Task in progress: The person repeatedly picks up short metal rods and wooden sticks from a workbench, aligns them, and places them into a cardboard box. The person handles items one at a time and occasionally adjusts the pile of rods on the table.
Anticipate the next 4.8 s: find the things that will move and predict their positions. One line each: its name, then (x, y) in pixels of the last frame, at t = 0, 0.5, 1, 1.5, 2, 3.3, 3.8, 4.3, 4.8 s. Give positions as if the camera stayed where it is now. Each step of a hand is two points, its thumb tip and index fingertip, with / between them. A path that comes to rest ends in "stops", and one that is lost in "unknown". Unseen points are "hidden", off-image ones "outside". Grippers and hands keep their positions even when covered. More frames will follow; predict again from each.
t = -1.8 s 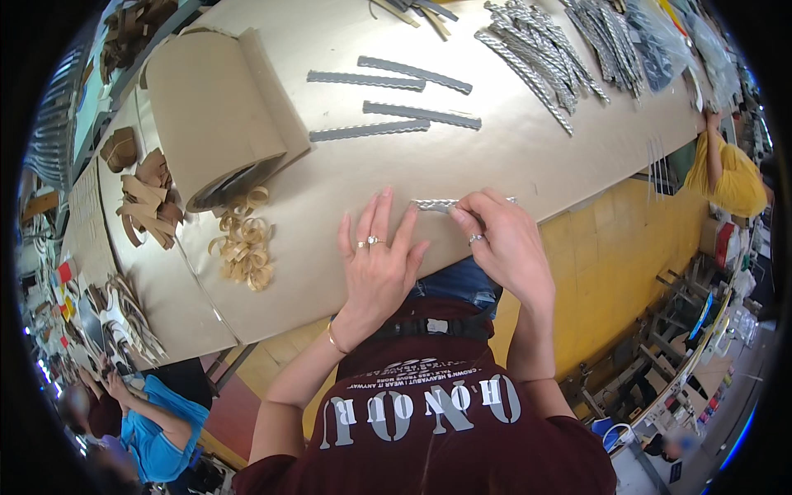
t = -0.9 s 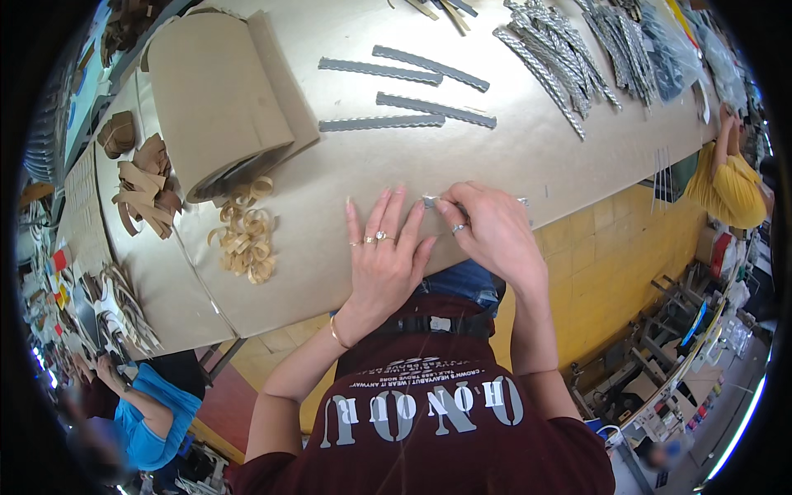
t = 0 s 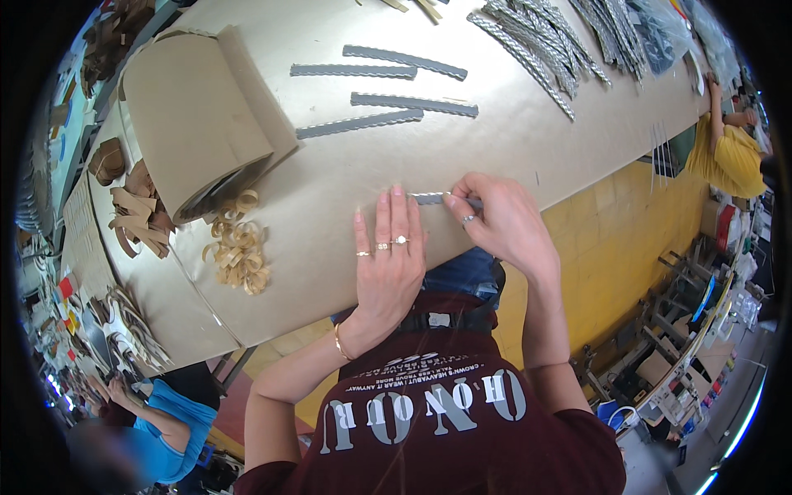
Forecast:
silver braided strip: (438, 194) (450, 193) (459, 194) (460, 193) (462, 194) (443, 198) (444, 197) (455, 195) (457, 194)
gray backing strip: (441, 200) (469, 201) (459, 200) (457, 199) (460, 198) (443, 201) (443, 201) (455, 198) (456, 198)
left hand: (418, 236)/(408, 198) (443, 245)/(430, 198) (454, 246)/(431, 196) (467, 244)/(458, 198) (472, 242)/(460, 196) (487, 250)/(477, 199) (487, 251)/(480, 200) (489, 249)/(487, 198) unknown
right hand: (455, 200)/(464, 199) (457, 198)/(468, 199) (478, 200)/(485, 201) (485, 202)/(494, 204) (501, 203)/(508, 209) (508, 196)/(512, 199) stops

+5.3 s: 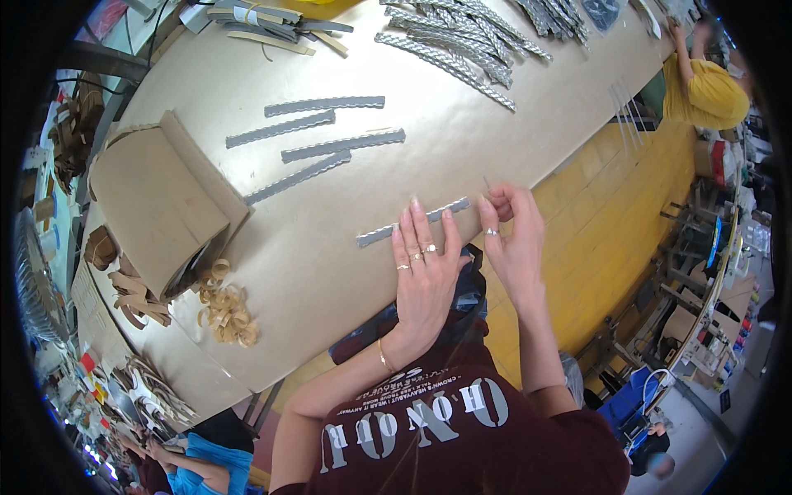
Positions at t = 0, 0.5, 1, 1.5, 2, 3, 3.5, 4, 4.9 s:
silver braided strip: (412, 218) (411, 217) (400, 222) (346, 161) (308, 120) stops
gray backing strip: (412, 222) (412, 221) (401, 227) (346, 163) (307, 123) stops
silver braided strip: (448, 66) (448, 66) (448, 66) (448, 66) (456, 75) (395, 199) (392, 198) (394, 203) (362, 202)
gray backing strip: hidden hidden hidden hidden hidden hidden (610, 105) (400, 252) (364, 207)
left hand: (459, 258)/(443, 211) (439, 274)/(403, 222) (398, 274)/(348, 237) (397, 271)/(368, 238) (395, 270)/(371, 237) (419, 254)/(399, 204) (418, 254)/(396, 205) (380, 263)/(373, 243) (357, 236)/(345, 212)
right hand: (485, 203)/(488, 195) (484, 223)/(462, 197) (442, 224)/(440, 202) (354, 172)/(363, 153) (459, 76)/(465, 71) (551, 129)/(556, 129) (610, 114)/(610, 121) (437, 253)/(446, 246) (377, 208)/(389, 213)

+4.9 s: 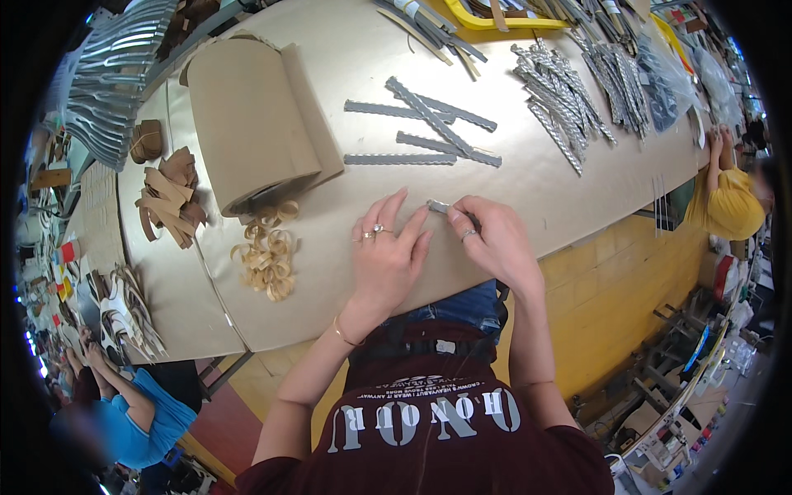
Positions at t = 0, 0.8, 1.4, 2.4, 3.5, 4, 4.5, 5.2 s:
silver braided strip: (441, 204) (439, 205) (457, 211) (458, 211) (471, 215) stops
gray backing strip: (442, 209) (441, 211) (456, 216) (457, 217) (470, 221) stops
left hand: (423, 233)/(423, 207) (426, 236)/(430, 205) (423, 234)/(425, 208) (441, 246)/(433, 204) (458, 260)/(449, 208) (463, 263)/(472, 218) unknown
right hand: (456, 213)/(460, 222) (452, 213)/(456, 218) (474, 217)/(485, 225) (472, 217)/(481, 224) (490, 226)/(494, 231) (495, 227)/(503, 234) (507, 227)/(511, 235) (506, 227)/(510, 233)

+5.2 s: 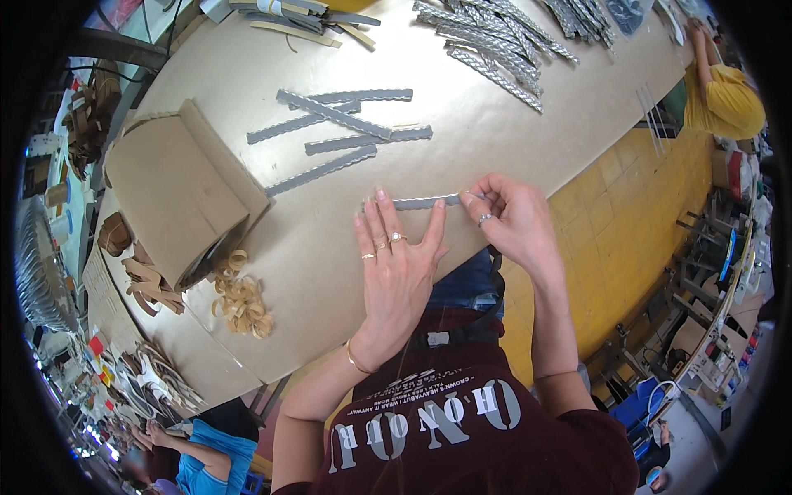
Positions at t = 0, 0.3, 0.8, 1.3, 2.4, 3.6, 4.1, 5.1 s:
silver braided strip: (422, 198) (421, 201) (421, 201) (422, 201) (423, 197) (328, 119) stops
left hand: (439, 245)/(438, 200) (460, 251)/(441, 198) (465, 252)/(441, 199) (474, 254)/(451, 200) (423, 253)/(369, 205) (422, 263)/(420, 226) (400, 255)/(388, 221) (404, 252)/(408, 229)
right hand: (469, 198)/(477, 202) (470, 193)/(480, 196) (480, 192)/(484, 194) (479, 191)/(485, 192) (485, 223)/(480, 188) (429, 78)/(436, 72) (493, 61)/(501, 46) (500, 55)/(499, 52)

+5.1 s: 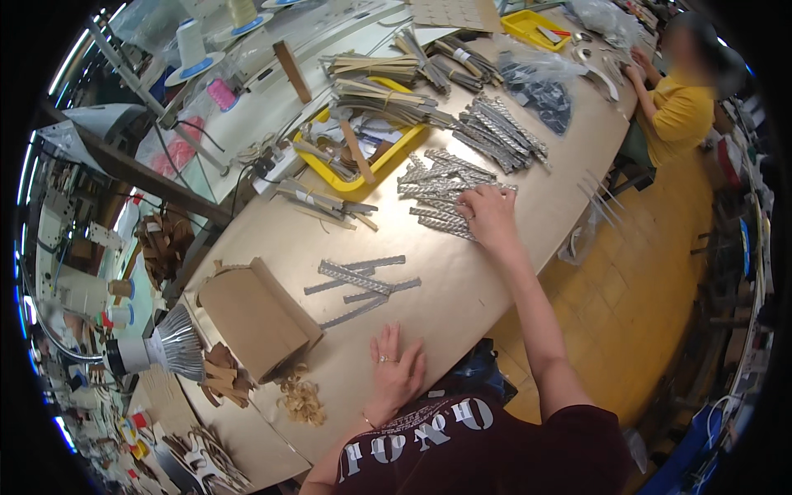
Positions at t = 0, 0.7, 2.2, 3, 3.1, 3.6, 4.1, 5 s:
silver braided strip: (476, 189) (437, 311) (418, 314) (407, 317) (407, 317) (406, 318) (411, 315) (424, 313)
gray backing strip: hidden hidden (414, 326) (408, 322) (409, 322) (409, 322) (414, 319) (427, 316)
left hand: (419, 358)/(418, 341) (450, 350)/(431, 313) (411, 344)/(401, 329) (411, 347)/(401, 328) (411, 346)/(402, 327) (413, 346)/(402, 324) (410, 343)/(400, 323) (426, 348)/(410, 321)
right hand: (461, 204)/(460, 202) (571, 193)/(576, 195) (422, 327)/(431, 322) (414, 315)/(426, 317) (414, 315)/(425, 316) (415, 316)/(427, 316) (421, 314)/(429, 311) (433, 312)/(443, 310)

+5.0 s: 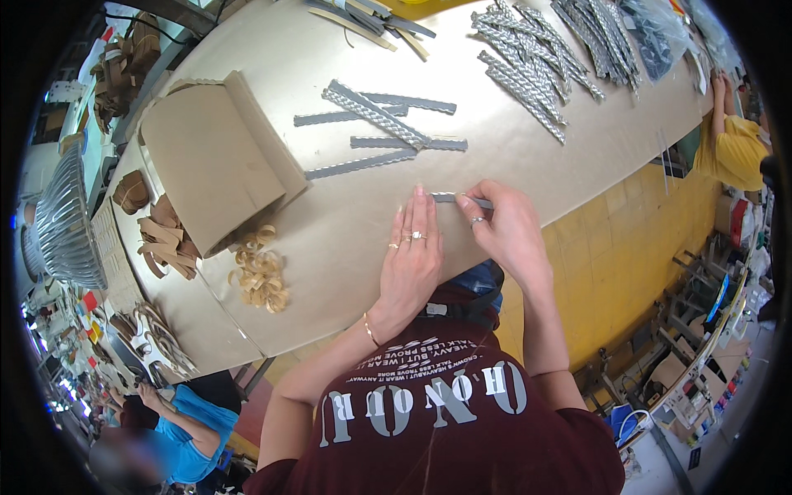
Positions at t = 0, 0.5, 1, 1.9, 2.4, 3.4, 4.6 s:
silver braided strip: (449, 194) (448, 194) (451, 195) (457, 196) (463, 196) stops
left hand: (433, 239)/(425, 199) (433, 239)/(427, 198) (430, 241)/(441, 195) (430, 237)/(461, 197) (434, 233)/(467, 197) (440, 232)/(476, 196) unknown
right hand: (462, 198)/(472, 199) (464, 200)/(473, 202) (464, 199)/(473, 202) (481, 201)/(491, 206) (499, 207)/(503, 209) (509, 205)/(512, 211) (512, 207)/(515, 208)

